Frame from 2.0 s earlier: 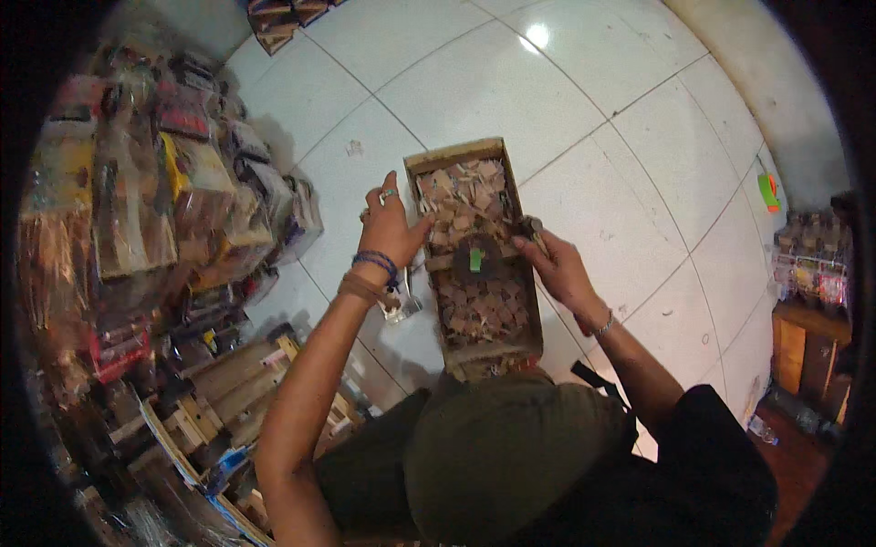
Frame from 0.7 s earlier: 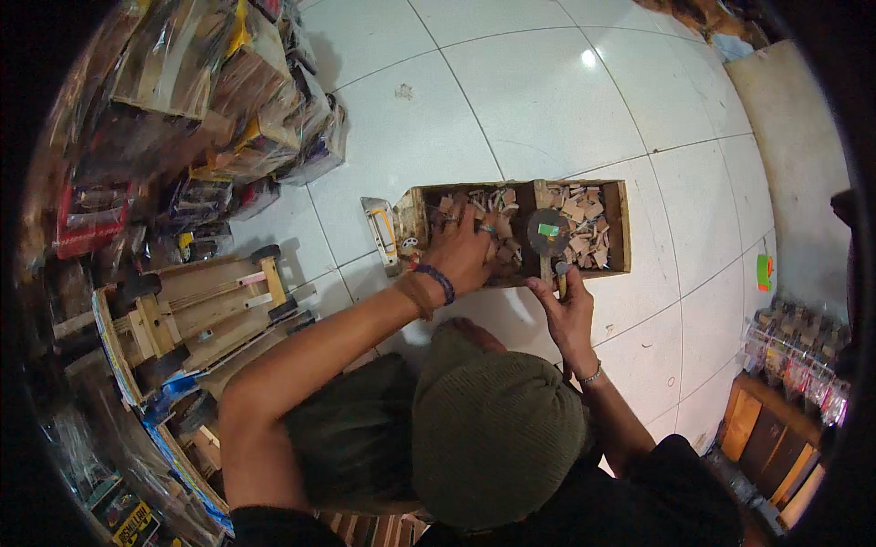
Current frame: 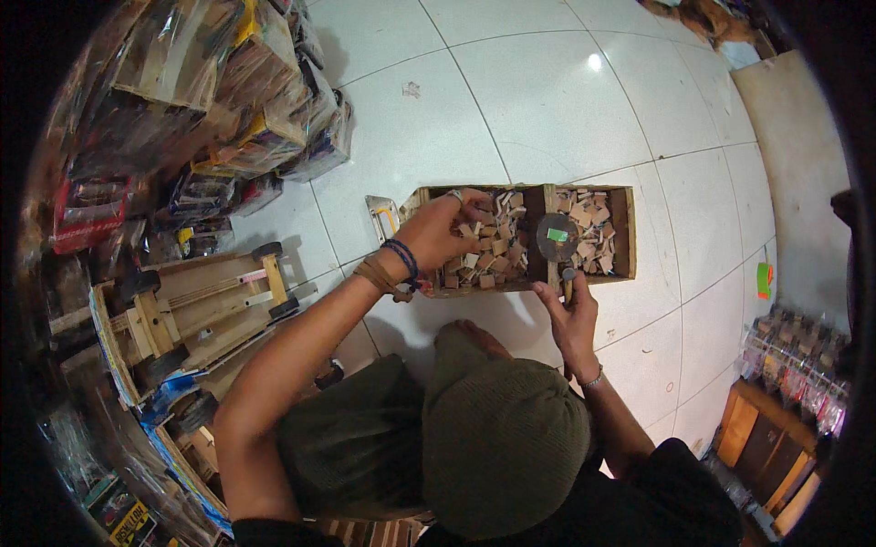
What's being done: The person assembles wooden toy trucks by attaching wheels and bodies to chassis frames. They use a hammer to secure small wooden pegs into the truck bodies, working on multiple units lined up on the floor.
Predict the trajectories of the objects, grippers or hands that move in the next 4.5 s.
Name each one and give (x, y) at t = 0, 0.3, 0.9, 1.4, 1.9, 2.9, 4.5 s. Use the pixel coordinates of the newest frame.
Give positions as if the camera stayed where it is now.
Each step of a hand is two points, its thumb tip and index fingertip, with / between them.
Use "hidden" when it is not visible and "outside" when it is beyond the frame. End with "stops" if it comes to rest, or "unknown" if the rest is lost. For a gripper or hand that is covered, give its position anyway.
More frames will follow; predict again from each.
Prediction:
left hand: (482, 245)/(486, 201) (474, 212)/(477, 204) (474, 216)/(474, 200) (485, 272)/(505, 217) (473, 229)/(505, 202) (481, 223)/(496, 201) (479, 207)/(484, 195)

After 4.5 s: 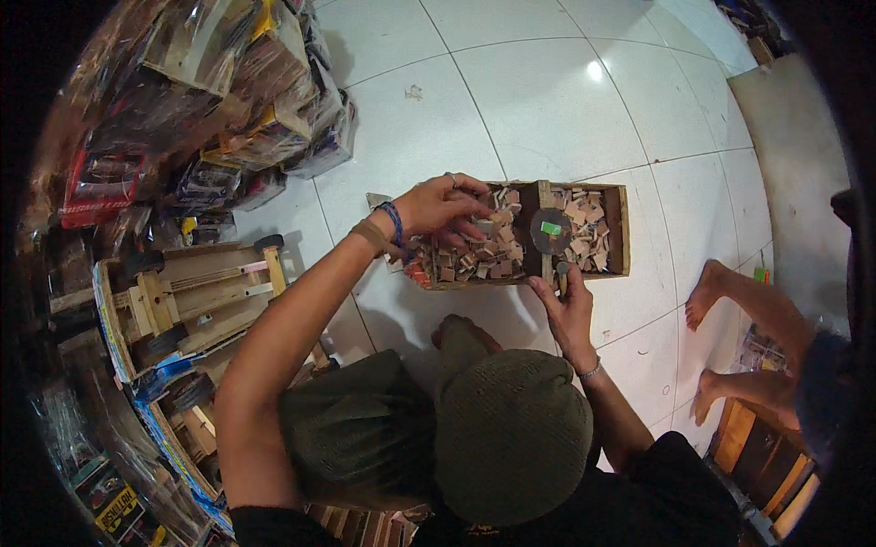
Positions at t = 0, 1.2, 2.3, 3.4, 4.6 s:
hammer with wooden handle: (563, 290) (618, 235) stops
left hand: (476, 202)/(482, 192) (460, 257)/(468, 241) (469, 242)/(497, 211) (490, 268)/(507, 205) (479, 260)/(495, 251)
right hand: (535, 278)/(550, 273) (610, 203)/(624, 199) (567, 257)/(567, 194) (563, 264)/(560, 211) (557, 271)/(565, 222)

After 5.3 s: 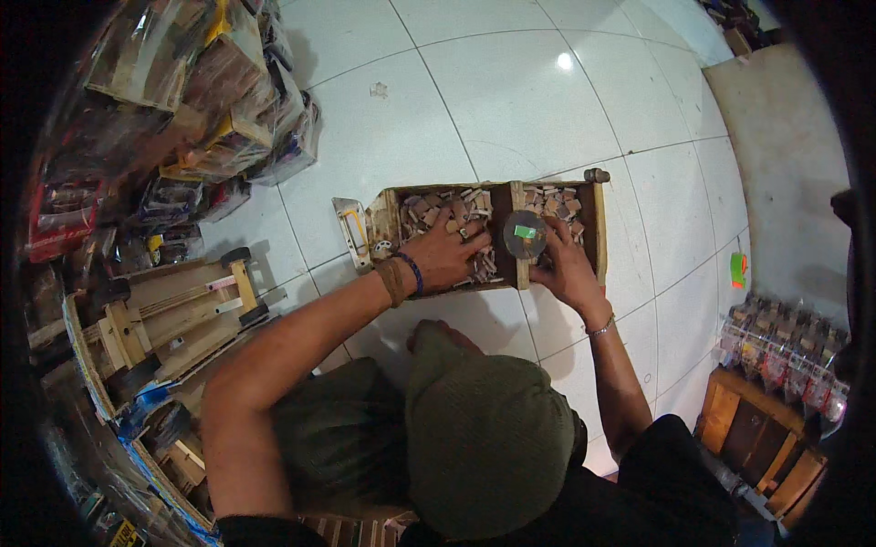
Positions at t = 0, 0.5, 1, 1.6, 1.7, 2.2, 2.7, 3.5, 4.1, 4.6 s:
hammer with wooden handle: (601, 230) (601, 230) (601, 230) (601, 230) (601, 230) (601, 230) (601, 230) (601, 234) (654, 202) (402, 221)
small square wooden piece: hidden hidden hidden hidden hidden (468, 236) (524, 205) (459, 138) (37, 299) (87, 279)
left hand: (458, 268)/(466, 257) (462, 266)/(477, 255) (462, 245)/(477, 223) (463, 242)/(466, 217) (461, 242)/(465, 219) (458, 245)/(460, 219) (469, 278)/(483, 201) (461, 123)/(449, 130) (41, 315)/(46, 281) (74, 286)/(83, 264)
right hand: (528, 273)/(535, 221) (529, 270)/(536, 220) (529, 264)/(539, 217) (558, 237)/(560, 208) (528, 244)/(527, 214) (488, 246)/(485, 220) (534, 218)/(525, 208) (581, 222)/(603, 207) (652, 204)/(639, 195) (432, 204)/(419, 195)

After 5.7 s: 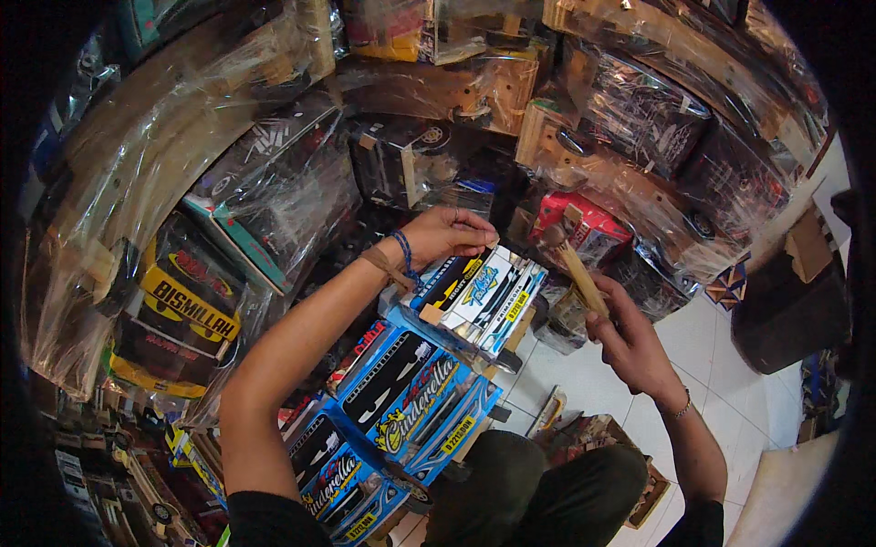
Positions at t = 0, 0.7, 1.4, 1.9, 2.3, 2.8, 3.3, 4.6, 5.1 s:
hammer with wooden handle: (590, 291) (550, 263) (536, 263) (553, 257) (539, 268) (600, 237) (659, 422) (688, 465) (640, 400)
small square wooden piece: hidden hidden hidden hidden hidden hidden hidden (622, 412) (527, 394)
left hand: (489, 236)/(493, 234) (487, 235)/(489, 232) (491, 236)/(492, 233) (488, 238)/(491, 233) (487, 238)/(490, 232) (489, 235)/(493, 231) (435, 205)/(437, 208) (622, 420)/(621, 412) (537, 407)/(526, 384)
right hand: (592, 316)/(589, 279) (576, 298)/(570, 247) (577, 304)/(556, 254) (575, 302)/(563, 248) (580, 314)/(557, 266) (615, 281)/(617, 229) (643, 417)/(650, 423) (686, 455)/(690, 449) (617, 398)/(609, 374)

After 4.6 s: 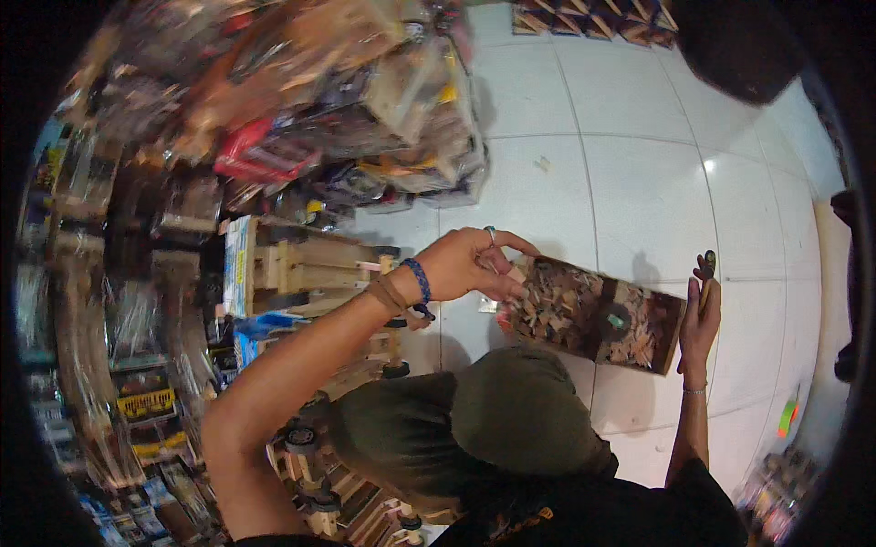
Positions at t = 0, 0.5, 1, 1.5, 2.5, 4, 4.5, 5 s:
hammer with wooden handle: (702, 299) (485, 262) (429, 219) (424, 240) (325, 313) (251, 361) (242, 369) (245, 369)
small square wooden piece: (516, 275) (252, 353) (235, 413) (251, 400) hidden (257, 394) stops
left hand: (515, 287)/(521, 272) (255, 363)/(256, 341) (234, 421)/(237, 404) (242, 399)/(250, 387) unknown
right hand: (694, 284)/(698, 272) (458, 273)/(438, 246) (395, 197)/(390, 172) (405, 262)/(418, 206) (332, 337)/(317, 287) (273, 377)/(242, 358) (261, 380)/(230, 364) (265, 382)/(236, 367)

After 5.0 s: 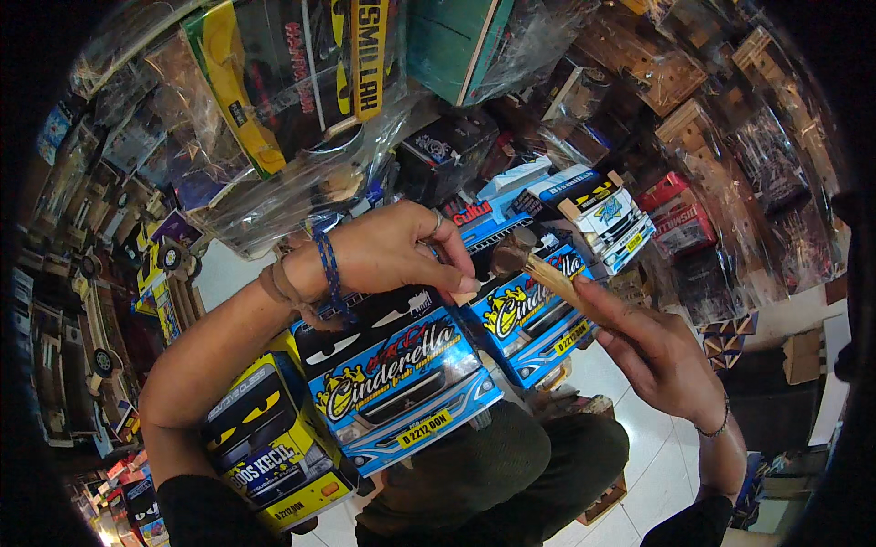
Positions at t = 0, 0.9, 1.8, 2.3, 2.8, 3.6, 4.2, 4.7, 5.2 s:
hammer with wooden handle: (574, 297) (590, 283) (572, 307) (578, 316) (568, 314) (570, 314) (574, 310) (572, 301) (568, 299)
right hand: (608, 344)/(587, 291) (617, 337)/(600, 275) (602, 353)/(592, 290) (590, 354)/(587, 293) (580, 352)/(577, 292) (580, 350)/(578, 290) (590, 351)/(586, 290) (601, 349)/(587, 293) (601, 346)/(585, 292)

